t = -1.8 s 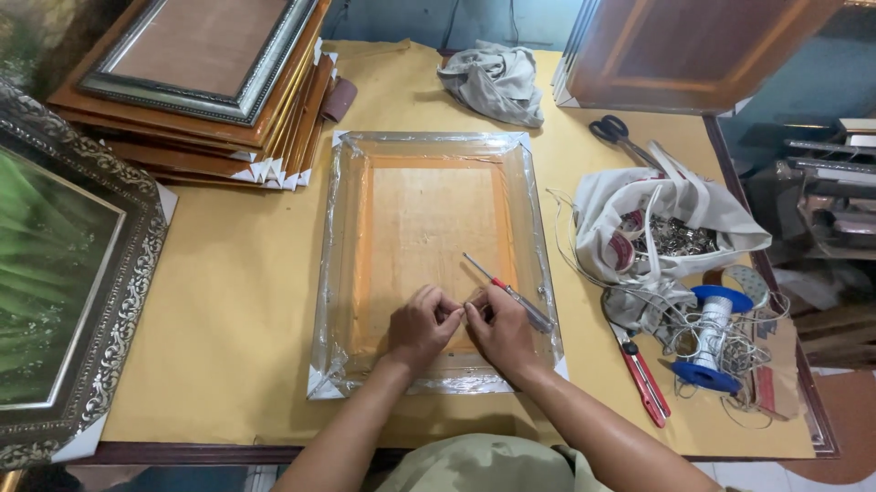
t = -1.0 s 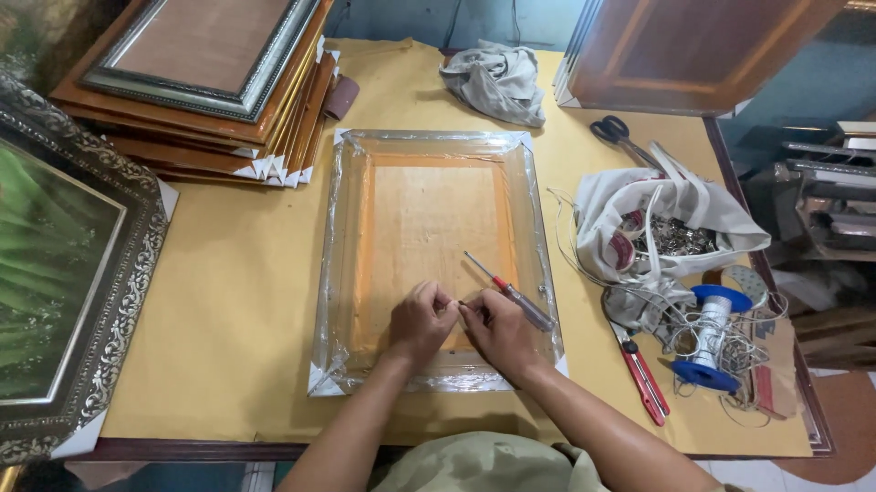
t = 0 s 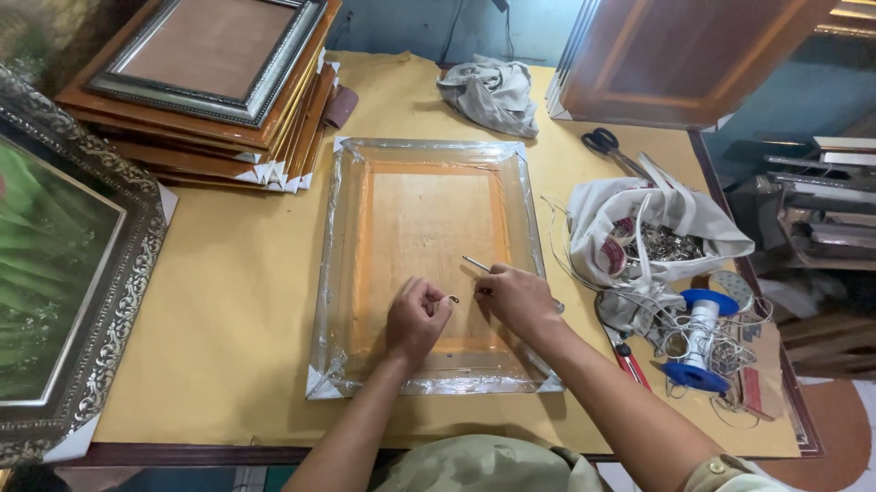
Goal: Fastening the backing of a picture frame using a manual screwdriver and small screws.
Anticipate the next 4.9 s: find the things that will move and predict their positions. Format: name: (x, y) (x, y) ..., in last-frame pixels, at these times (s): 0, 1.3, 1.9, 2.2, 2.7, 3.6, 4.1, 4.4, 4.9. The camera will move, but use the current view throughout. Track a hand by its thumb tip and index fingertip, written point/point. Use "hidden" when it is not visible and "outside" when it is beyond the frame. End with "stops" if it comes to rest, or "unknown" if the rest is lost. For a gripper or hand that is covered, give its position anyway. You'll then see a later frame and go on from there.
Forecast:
screwdriver with clear and red handle: (489, 271) (521, 286) stops
right hand: (479, 297)/(479, 293) (492, 300)/(487, 294) (477, 297)/(469, 287) (469, 302)/(470, 285) (467, 303)/(464, 294) (461, 310)/(458, 300) stops

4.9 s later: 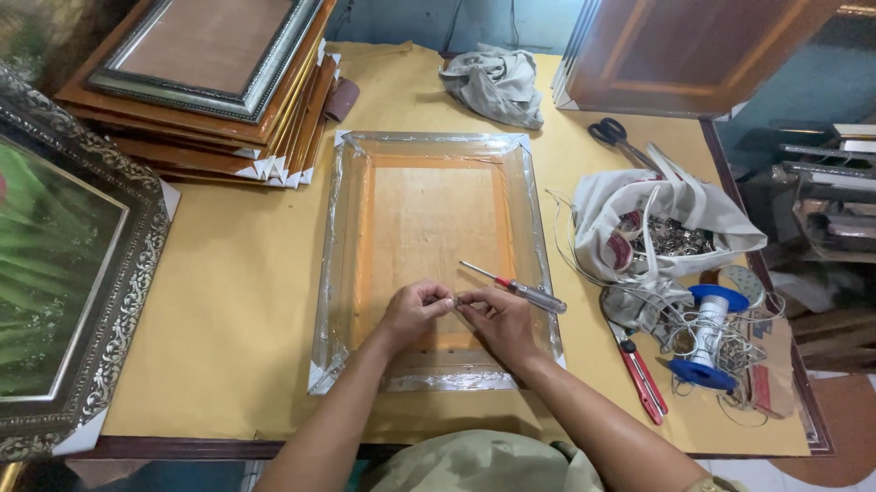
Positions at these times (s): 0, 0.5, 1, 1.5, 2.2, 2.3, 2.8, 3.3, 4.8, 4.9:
screwdriver with clear and red handle: (516, 287) (516, 287) (516, 287) (516, 287) (505, 286) (500, 284) (484, 273) (482, 272) (516, 285) (516, 285)
small metal frame hanger: (456, 301) (455, 301) (453, 302) (458, 299) (449, 293) (446, 291) (444, 289) (443, 283) (452, 288) (452, 288)
left hand: (451, 304)/(452, 302) (455, 301)/(455, 302) (453, 303)/(454, 302) (457, 305)/(457, 304) (443, 294)/(441, 295) (437, 290)/(436, 293) (434, 290)/(432, 293) (435, 287)/(434, 290) (447, 291)/(448, 293) (448, 291)/(447, 293)
right hand: (460, 307)/(460, 297) (460, 308)/(458, 295) (464, 312)/(457, 300) (463, 304)/(458, 304) (513, 260)/(507, 257) (494, 268)/(491, 269) (488, 290)/(488, 292) (485, 298)/(497, 293) (461, 293)/(460, 282) (461, 294)/(459, 283)

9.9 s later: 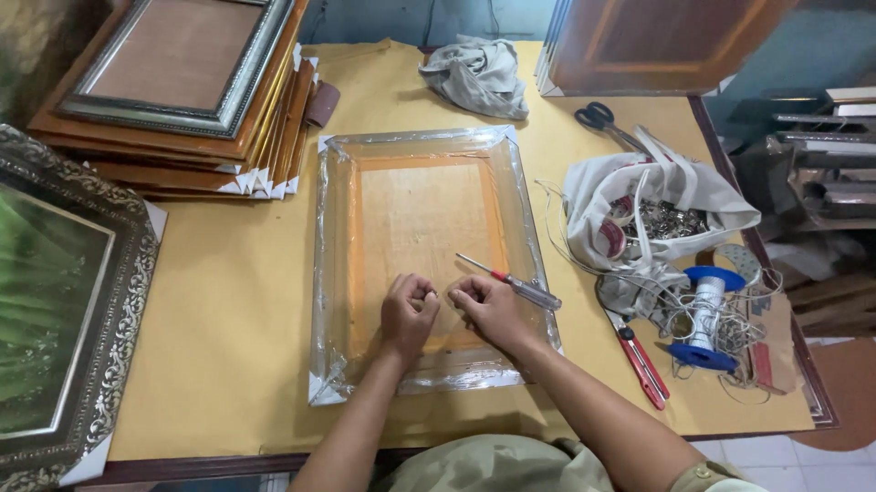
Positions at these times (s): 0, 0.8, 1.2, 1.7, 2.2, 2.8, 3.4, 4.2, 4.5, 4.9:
small metal frame hanger: (433, 294) (468, 293) hidden hidden hidden hidden hidden hidden hidden hidden
left hand: (434, 295)/(432, 296) (468, 295)/(469, 295) (461, 299)/(466, 300) (455, 277)/(449, 293) (451, 268)/(444, 277) (435, 273)/(429, 286) (419, 279)/(413, 290) (421, 280)/(414, 290) (419, 280)/(414, 290) (429, 275)/(424, 285)
right hand: (452, 294)/(451, 296) (715, 188)/(695, 192) (695, 199)/(683, 203) (667, 194)/(661, 195) (668, 193)/(670, 196) (688, 183)/(681, 181) (670, 198)/(664, 199) (685, 186)/(665, 193) (668, 203)/(657, 197) (657, 206)/(655, 198)

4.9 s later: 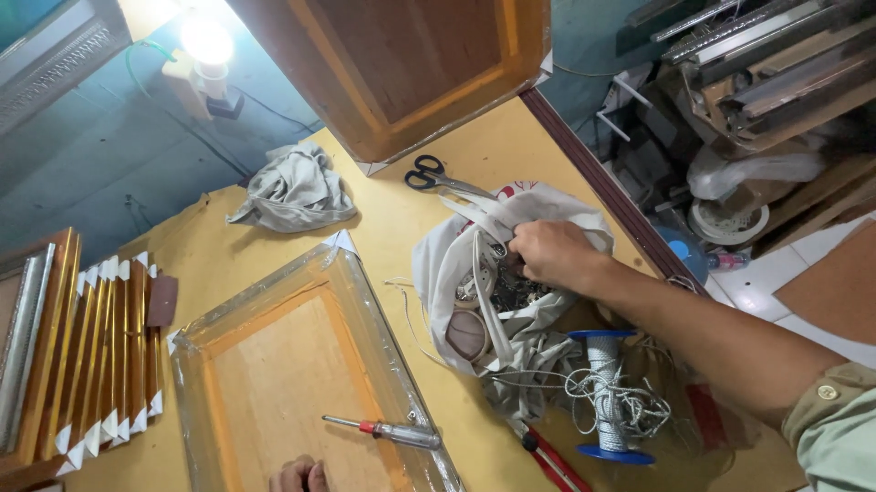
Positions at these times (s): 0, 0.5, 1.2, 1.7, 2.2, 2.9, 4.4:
small screw: hidden hidden hidden hidden hidden (460, 350) outside
left hand: (314, 462)/(315, 473) (317, 463)/(316, 474) (314, 463)/(316, 476) (314, 464)/(315, 475) (312, 465)/(315, 474) (288, 468)/(290, 469) (298, 491)/(302, 481)
right hand: (524, 271)/(521, 260) (526, 260)/(515, 258) (518, 260)/(525, 257) (527, 252)/(526, 257) (520, 257)/(522, 260) (465, 354)/(465, 352) outside

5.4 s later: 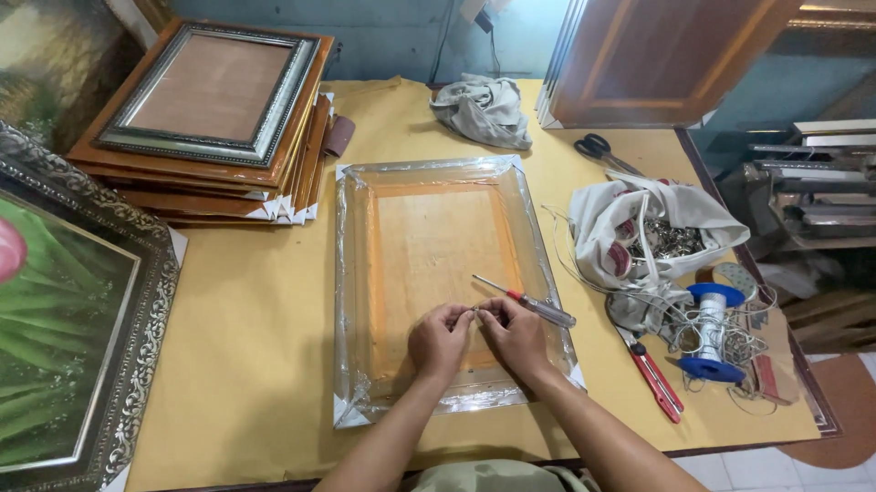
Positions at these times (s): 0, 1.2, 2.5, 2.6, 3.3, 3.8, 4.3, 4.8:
right hand: (482, 313)/(480, 308) (481, 314)/(477, 312) (482, 311)/(476, 317) (481, 312)/(479, 323) (481, 316)/(476, 315) (486, 306)/(479, 327) stops

